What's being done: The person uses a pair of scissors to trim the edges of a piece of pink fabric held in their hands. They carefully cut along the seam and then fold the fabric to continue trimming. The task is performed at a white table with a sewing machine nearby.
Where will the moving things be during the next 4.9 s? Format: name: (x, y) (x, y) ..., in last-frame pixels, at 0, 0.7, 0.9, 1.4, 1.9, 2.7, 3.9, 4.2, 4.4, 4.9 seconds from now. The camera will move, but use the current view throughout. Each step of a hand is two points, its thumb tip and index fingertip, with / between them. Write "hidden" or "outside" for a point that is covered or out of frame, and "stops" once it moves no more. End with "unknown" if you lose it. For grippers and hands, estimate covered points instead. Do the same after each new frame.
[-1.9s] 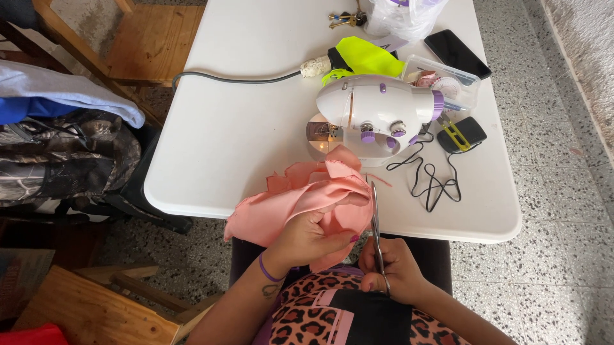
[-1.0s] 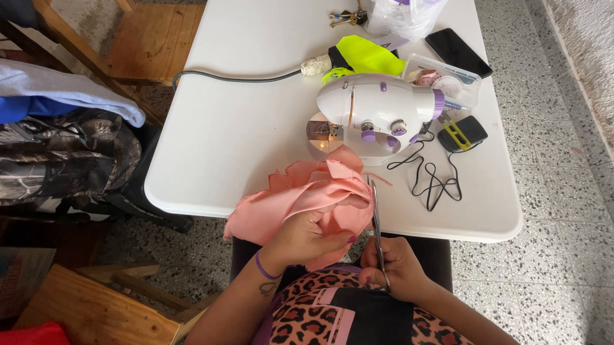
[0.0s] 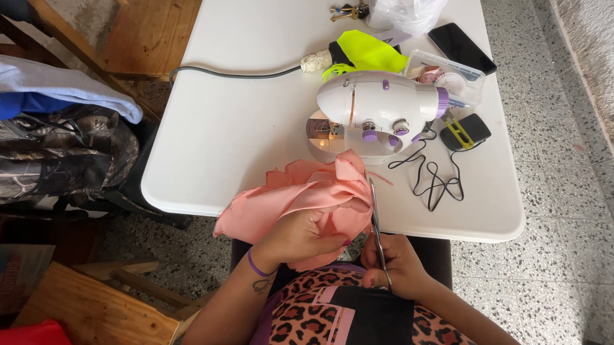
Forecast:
pink fabric piece: (301, 199) (302, 199) (302, 199) (298, 196) (291, 194) (292, 193) (290, 189) stops
metal scissors: (376, 228) (377, 226) (377, 227) (375, 226) (373, 224) (376, 223) (373, 218) (372, 215) stops
left hand: (348, 235)/(368, 205) (351, 235)/(370, 210) (351, 234)/(372, 212) (352, 233)/(358, 208) (358, 201)/(351, 205) (364, 211)/(363, 203) (361, 201)/(360, 201) (359, 197)/(358, 195) (357, 197)/(359, 191) (353, 200)/(355, 195)
right hand: (367, 280)/(378, 267) (361, 273)/(378, 266) (359, 272)/(378, 265) (355, 270)/(377, 266) (360, 271)/(376, 264) (362, 273)/(379, 261) (356, 260)/(374, 256) (355, 253)/(364, 252) (353, 250)/(362, 251) (357, 255)/(359, 249)

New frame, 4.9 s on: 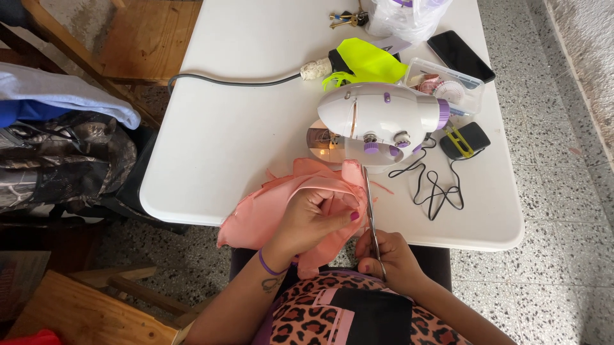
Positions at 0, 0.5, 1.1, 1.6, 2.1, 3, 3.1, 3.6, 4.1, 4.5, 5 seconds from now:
pink fabric piece: (287, 200) (288, 201) (287, 200) (285, 202) (302, 193) (310, 188) (312, 190) (311, 180) (317, 175) (320, 186) (324, 207)
metal scissors: (371, 220) (373, 218) (375, 215) (374, 219) (432, 211) (411, 158) (410, 154) (397, 163) (428, 158) (438, 147) (430, 110)
left hand: (355, 212)/(357, 207) (359, 214)/(359, 207) (355, 207)/(355, 200) (351, 204)/(347, 202) (338, 204)/(328, 201) (337, 199)/(331, 152) (336, 202)/(331, 158) (327, 198)/(315, 146) (324, 184)/(323, 153) (317, 207)/(312, 168) (324, 209)/(318, 166)
right hand: (359, 265)/(360, 258) (357, 258)/(365, 258) (353, 247)/(367, 250) (353, 252)/(362, 251) (399, 235)/(424, 232) (356, 200)/(383, 195) (355, 197)/(383, 193) (355, 213)/(380, 202) (369, 202)/(394, 199) (372, 194)/(399, 190) (369, 172)/(397, 161)

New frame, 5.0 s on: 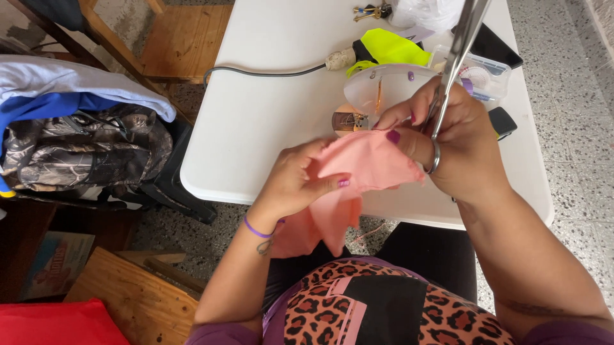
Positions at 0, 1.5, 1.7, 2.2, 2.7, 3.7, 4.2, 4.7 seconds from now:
pink fabric piece: (350, 172) (344, 168) (342, 168) (338, 165) (346, 171) (319, 161) (322, 168) (301, 160)
metal scissors: (451, 72) (495, 110) (486, 105) (468, 91) (471, 88) (435, 118) (425, 143) (409, 87)
left hand: (349, 178)/(344, 139) (304, 120)/(295, 125) (302, 118)/(289, 123) (280, 120)/(270, 109) (289, 181)/(288, 167) (268, 142)/(282, 135) (278, 140)/(290, 131) (276, 196)/(229, 190)
right hand: (393, 133)/(419, 123) (414, 144)/(452, 142) (412, 137)/(449, 137) (406, 122)/(435, 120) (398, 134)/(434, 128) (380, 169)/(405, 154) (373, 173)/(395, 173) (344, 134)/(361, 127)

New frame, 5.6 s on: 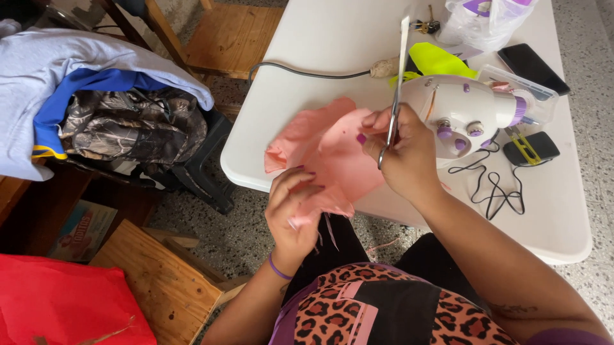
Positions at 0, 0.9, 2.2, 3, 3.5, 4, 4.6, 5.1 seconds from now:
pink fabric piece: (324, 158) (338, 155) (354, 149) (350, 165) (364, 173) stops
metal scissors: (396, 101) (437, 204) (461, 163) (496, 142) (530, 144) (539, 161) (540, 176) (542, 178)
left hand: (319, 209)/(323, 188) (312, 144)/(316, 140) (397, 169)/(401, 177) (327, 193)/(328, 184) (315, 189)/(313, 193) (321, 185)/(314, 185) (332, 202)/(329, 195) (329, 187)/(323, 179)
right hand: (360, 137)/(377, 127) (457, 242)/(455, 211) (410, 200)/(434, 190) (428, 181)/(454, 176) (455, 181)/(484, 175) (465, 185)/(496, 181) (474, 189)/(509, 186) (476, 193)/(512, 190)

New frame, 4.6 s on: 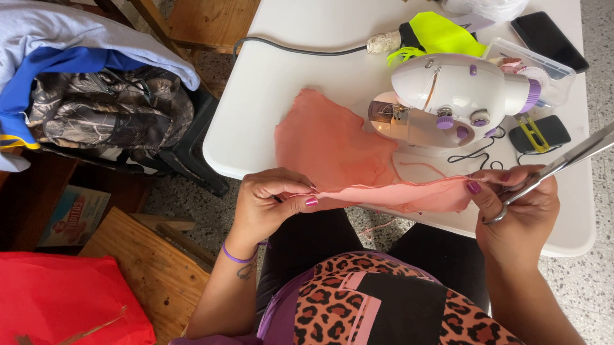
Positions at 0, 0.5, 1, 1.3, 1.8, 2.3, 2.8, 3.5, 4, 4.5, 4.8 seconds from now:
pink fabric piece: (350, 163) (352, 166) (352, 167) (364, 160) (385, 156) (386, 155) (378, 157) (372, 156) (371, 156) stops
metal scissors: (547, 172) (549, 175) (503, 176) (541, 184) (500, 170) (486, 161) (489, 169) stops
left hand: (316, 200)/(313, 194) (313, 184)/(306, 176) (322, 159)/(322, 157) (343, 164)/(344, 157) (415, 170)/(417, 170) (432, 177)/(433, 179) (426, 193)/(421, 181) (391, 195)/(394, 210) (393, 192)/(391, 193) (396, 191)/(390, 190) (386, 187)/(381, 186)
right hand: (472, 185)/(511, 182) (474, 188)/(513, 186) (460, 206)/(486, 192) (509, 223)/(548, 205) (489, 212)/(507, 196) (483, 202)/(491, 186) (433, 213)/(445, 179) (421, 200)/(418, 202) (408, 195)/(413, 197) (417, 196)/(418, 194) (452, 187)/(455, 188)

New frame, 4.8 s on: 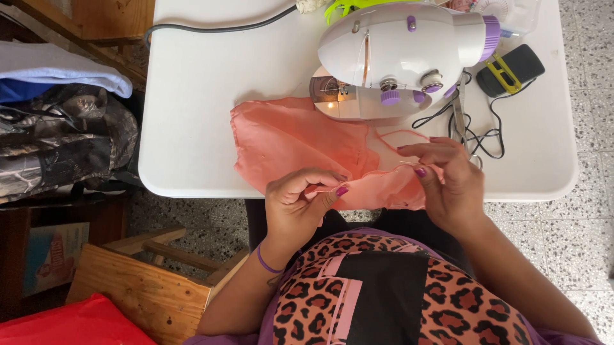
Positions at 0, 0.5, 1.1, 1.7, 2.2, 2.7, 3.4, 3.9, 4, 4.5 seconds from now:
left hand: (343, 184)/(337, 184) (329, 188)/(326, 183) (325, 200)/(321, 205) (334, 209)/(320, 213) (331, 205)/(319, 202) (334, 194)/(336, 197) (343, 192)/(346, 197) (340, 189)/(343, 193) stops
right hand: (418, 164)/(421, 165) (425, 174)/(432, 167) (438, 198)/(444, 200) (442, 195)/(450, 198) (442, 194)/(451, 197) (430, 179)/(439, 172) (391, 199)/(405, 202) (425, 182)/(431, 184) (456, 147)/(461, 154) (434, 146)/(436, 142)

